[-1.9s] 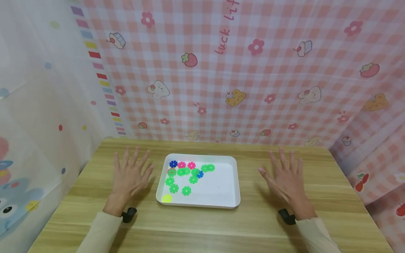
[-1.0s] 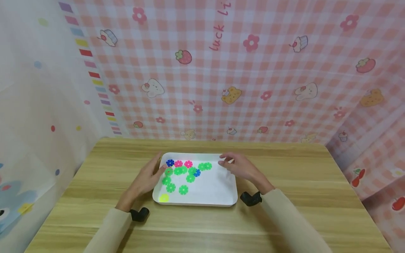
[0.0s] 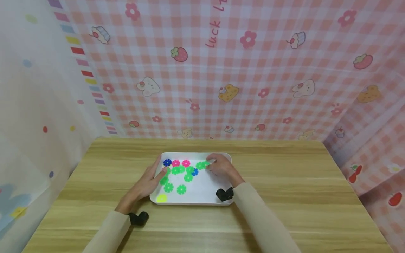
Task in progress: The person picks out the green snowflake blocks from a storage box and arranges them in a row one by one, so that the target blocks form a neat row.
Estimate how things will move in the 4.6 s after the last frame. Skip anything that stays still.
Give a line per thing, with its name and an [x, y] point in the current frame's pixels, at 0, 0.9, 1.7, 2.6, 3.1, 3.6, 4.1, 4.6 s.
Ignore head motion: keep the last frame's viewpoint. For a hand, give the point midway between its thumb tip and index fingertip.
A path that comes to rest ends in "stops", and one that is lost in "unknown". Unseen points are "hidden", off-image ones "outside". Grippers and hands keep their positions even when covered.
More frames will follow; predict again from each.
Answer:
green snowflake block: [206, 164] [206, 165] [211, 162] [241, 160] [241, 167] [240, 166] [240, 166] hidden
right hand: [205, 162] [206, 165] [210, 160] [239, 158] [239, 163] [238, 163] [239, 162] [221, 153]

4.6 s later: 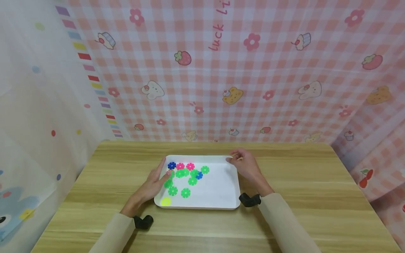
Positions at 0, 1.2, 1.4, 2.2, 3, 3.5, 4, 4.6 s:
green snowflake block: [205, 169] [205, 170] [204, 170] [206, 171] [215, 164] [242, 158] [253, 164] [254, 169]
right hand: [225, 156] [204, 166] [204, 167] [205, 169] [213, 161] [240, 155] [252, 160] [252, 165]

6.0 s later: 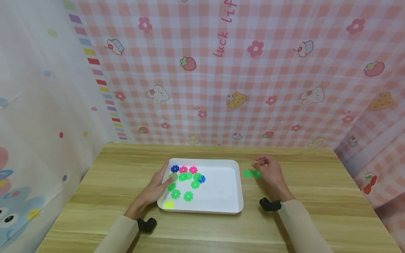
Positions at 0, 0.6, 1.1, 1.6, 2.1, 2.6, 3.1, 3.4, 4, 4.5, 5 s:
green snowflake block: [197, 176] [197, 176] [197, 176] [196, 177] [196, 176] [197, 176] [200, 173] [208, 168] [241, 162] [264, 170] [266, 173]
right hand: [251, 161] [214, 163] [200, 171] [195, 173] [195, 174] [196, 174] [200, 171] [207, 165] [239, 159] [261, 166] [262, 169]

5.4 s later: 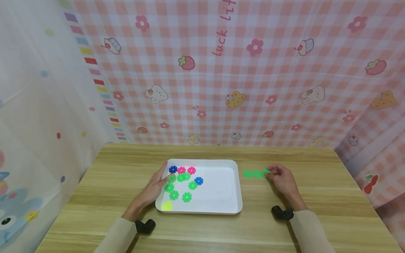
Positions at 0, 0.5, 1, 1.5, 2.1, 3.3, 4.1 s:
green snowflake block: [193, 186] [193, 186] [193, 186] [193, 186] [193, 186] [193, 184] [198, 179]
right hand: [262, 169] [262, 170] [251, 160] [216, 162] [195, 178] [191, 183] [199, 173]

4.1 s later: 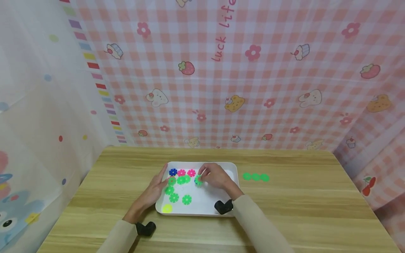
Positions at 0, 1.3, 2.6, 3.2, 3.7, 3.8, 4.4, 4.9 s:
green snowflake block: [198, 181] [252, 165] [274, 176] stops
right hand: [198, 175] [249, 161] [270, 172] [270, 172] [267, 168] [263, 167] [236, 165] [207, 176]

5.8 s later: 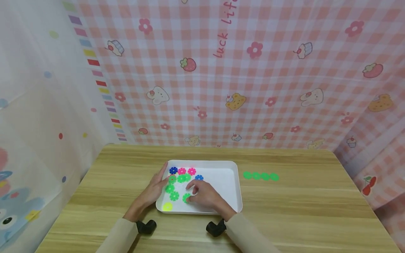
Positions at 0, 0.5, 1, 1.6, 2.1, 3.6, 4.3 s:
green snowflake block: [187, 197] [187, 198] [188, 198] [190, 194] [200, 184] [279, 172] [283, 175]
right hand: [186, 192] [186, 194] [188, 195] [191, 190] [199, 180] [275, 167] [279, 171]

